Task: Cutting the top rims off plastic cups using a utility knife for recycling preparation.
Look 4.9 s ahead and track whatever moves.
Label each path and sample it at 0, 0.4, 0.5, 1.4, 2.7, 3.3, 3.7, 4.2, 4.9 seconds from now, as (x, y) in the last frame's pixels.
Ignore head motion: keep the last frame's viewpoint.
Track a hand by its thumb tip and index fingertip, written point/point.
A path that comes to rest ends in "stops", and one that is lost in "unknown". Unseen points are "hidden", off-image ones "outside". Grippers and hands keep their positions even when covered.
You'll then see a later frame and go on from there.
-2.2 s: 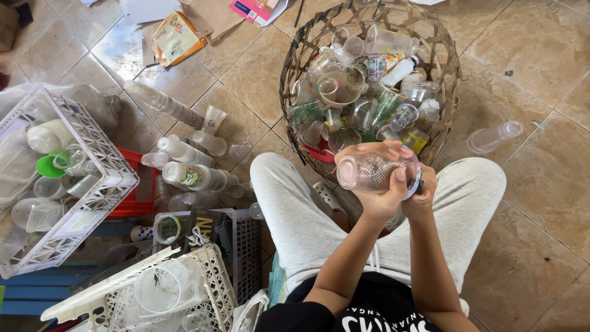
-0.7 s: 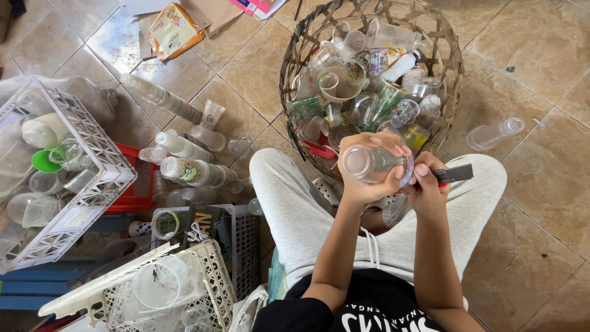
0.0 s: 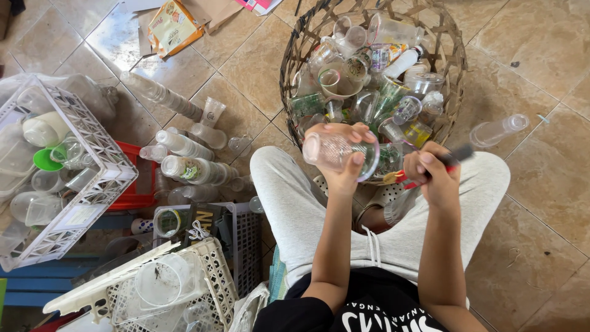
clear textured plastic cup: (340, 153) (324, 144) (321, 143) (281, 138) (420, 147) (432, 159) (459, 147) (433, 145) (438, 134)
red utility knife: (435, 166) (391, 158) (391, 159) (379, 174) (424, 174) (441, 183) (461, 178) (438, 181) (464, 166)
left hand: (361, 155)/(329, 130) (343, 143)/(312, 122) (339, 141)/(308, 120) (295, 137)/(272, 119) (330, 182)/(329, 187) (324, 179)/(327, 184) (317, 169)/(320, 172) (376, 170)/(372, 171) (385, 164)/(388, 162)
right hand: (424, 153)/(425, 171) (383, 162)/(386, 171) (385, 165)/(387, 173) (361, 163)/(353, 157) (432, 158)/(430, 146) (446, 169)/(443, 161) (471, 161)/(472, 144) (448, 157)/(451, 143) (454, 147)/(460, 128)

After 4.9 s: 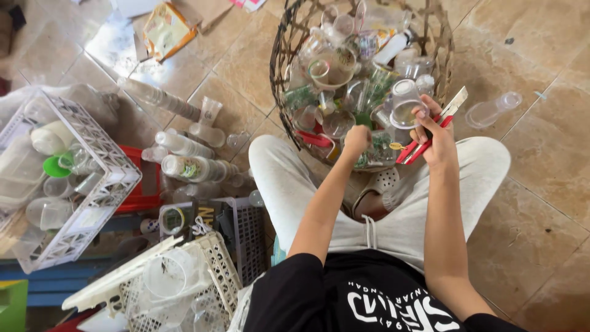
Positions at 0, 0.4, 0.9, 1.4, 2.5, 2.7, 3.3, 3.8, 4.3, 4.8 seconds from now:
clear textured plastic cup: (406, 103) (395, 80) (382, 80) (343, 97) (331, 103) (340, 105) (334, 101) (337, 103) (344, 110) (341, 112)
red utility knife: (431, 129) (435, 103) (423, 110) (389, 134) (375, 128) (381, 123) (379, 122) (381, 121) (390, 121) (391, 123)
left hand: (369, 144)/(371, 142) (356, 157)/(362, 155) (370, 114)/(360, 75) (337, 94)/(327, 81) (342, 93)/(309, 87) (352, 97)/(321, 89) (350, 90)/(308, 89) (356, 93)/(310, 90) (366, 99)/(310, 94) (362, 99)/(304, 101)
right hand: (421, 113)/(425, 96) (409, 97)/(416, 70) (389, 100)/(402, 80) (412, 128)/(392, 91) (350, 134)/(351, 133) (362, 131)/(361, 127) (357, 125)/(354, 123) (363, 128)/(359, 126) (383, 130)/(377, 126) (385, 132)/(379, 128)

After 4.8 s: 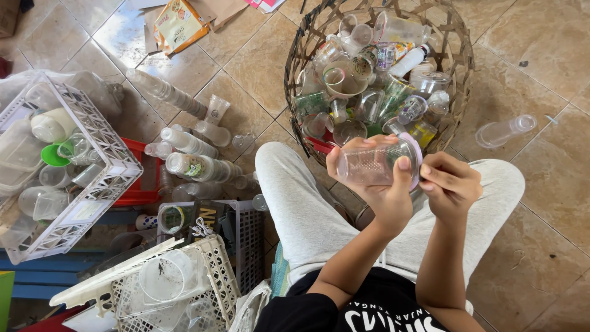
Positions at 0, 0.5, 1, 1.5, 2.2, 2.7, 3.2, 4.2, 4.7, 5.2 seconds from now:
clear textured plastic cup: (379, 164) (384, 172) (372, 169) (368, 175) (379, 177) (384, 173) (383, 173) (370, 162) (341, 149) (351, 151)
red utility knife: (431, 173) (424, 179) (417, 183) hidden hidden hidden hidden (427, 177) (402, 155) (419, 147)
left hand: (407, 152)/(335, 144) (414, 163)/(338, 151) (396, 164)/(327, 144) (394, 159)/(322, 156) (410, 162)/(337, 163) (413, 157)/(350, 161) (417, 162)/(355, 164) (397, 156)/(324, 152) (368, 136)/(299, 135) (384, 149)/(317, 132)
right hand: (422, 183)/(416, 176) (430, 186)/(418, 177) (406, 202)/(406, 195) (414, 188)/(405, 178) (427, 191)/(413, 183) (430, 179)/(419, 169) (435, 180)/(422, 175) (428, 163)/(420, 155) (393, 151)/(398, 155) (402, 138)/(404, 135)

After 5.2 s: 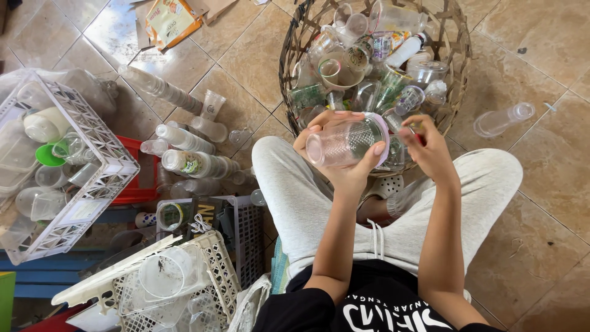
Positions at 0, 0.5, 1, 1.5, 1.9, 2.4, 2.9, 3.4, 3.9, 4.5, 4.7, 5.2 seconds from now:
clear textured plastic cup: (347, 144) (355, 148) (383, 139) (368, 141) (360, 158) (363, 159) (395, 132) (385, 129) (357, 130) (364, 145) (369, 148) (377, 147)
red utility knife: (418, 137) (411, 169) (422, 173) (433, 172) (426, 174) (429, 172) (453, 152) (455, 146) (421, 169) (424, 170) (424, 167) (419, 170)
left hand: (381, 141)/(312, 126) (378, 144)/(320, 122) (395, 136)/(370, 116) (385, 142)/(340, 121) (385, 150)/(327, 137) (390, 152)/(332, 136) (417, 152)/(392, 108) (407, 155)/(385, 107) (367, 133)/(325, 108) (384, 138)/(331, 124) (391, 139)/(335, 124) (407, 145)/(350, 118)
right hand: (400, 129)/(402, 125) (400, 183)/(395, 177) (391, 177)/(393, 181) (405, 173)/(406, 176) (400, 183)/(402, 188) (409, 185)/(407, 185) (432, 144)/(449, 108) (422, 139)/(440, 111) (398, 169)/(395, 159) (400, 176)/(399, 176) (405, 174)/(404, 169) (404, 179)/(403, 175)

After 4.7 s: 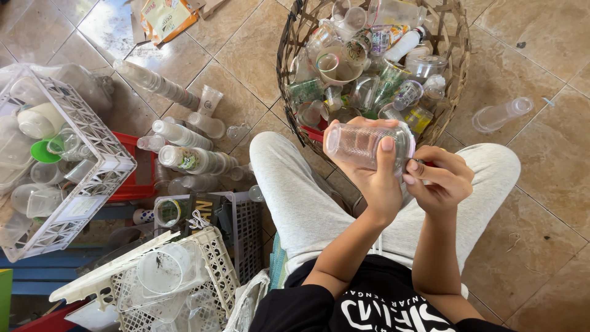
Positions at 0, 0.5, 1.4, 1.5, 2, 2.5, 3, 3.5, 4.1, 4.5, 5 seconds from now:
clear textured plastic cup: (369, 146) (377, 145) (370, 149) (372, 151) (372, 155) (381, 163) (379, 159) (380, 158) (381, 162) (386, 159) (388, 160)
left hand: (392, 137)/(335, 121) (408, 142)/(350, 115) (401, 146)/(341, 117) (405, 147)/(341, 119) (410, 152)/(341, 124) (425, 160)/(349, 129) (417, 156)/(348, 127) (422, 160)/(357, 124) (413, 165)/(357, 135) (419, 165)/(364, 130) (417, 168)/(367, 128)
right hand: (405, 171)/(404, 167) (403, 177)/(402, 173) (404, 180)/(405, 177) (411, 179)/(408, 174) (416, 179)/(414, 174) (427, 175)/(424, 169) (424, 177)/(422, 173) (427, 174)/(424, 171) (426, 181)/(428, 172) (427, 175)/(430, 170) (431, 180)/(436, 175)

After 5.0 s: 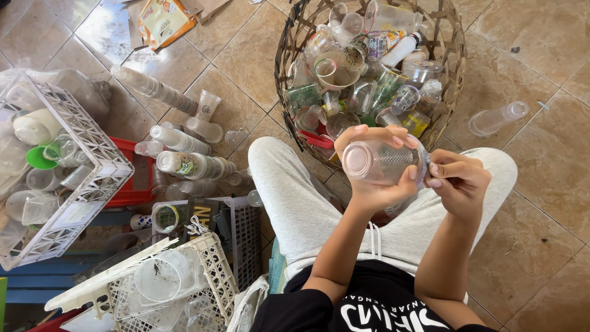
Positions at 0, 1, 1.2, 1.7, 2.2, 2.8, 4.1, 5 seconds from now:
clear textured plastic cup: (383, 161) (377, 161) (373, 158) (341, 138) (352, 137) (375, 149) (361, 120) (381, 129)
red utility knife: hidden (425, 178) (423, 174) (406, 144) (402, 144) (427, 161) (416, 129) hidden
left hand: (412, 170)/(362, 131) (410, 177)/(356, 121) (406, 173)/(354, 119) (372, 135)/(315, 106) (382, 129)/(329, 110) (410, 148)/(367, 122) (383, 115)/(350, 99) (398, 129)/(367, 102)
right hand: (427, 181)/(432, 177) (433, 182)/(418, 148) (426, 178)/(418, 155) (399, 146)/(393, 143) (392, 148)/(400, 154) (413, 148)/(406, 155) (419, 128)/(416, 125) (395, 159)/(393, 153)

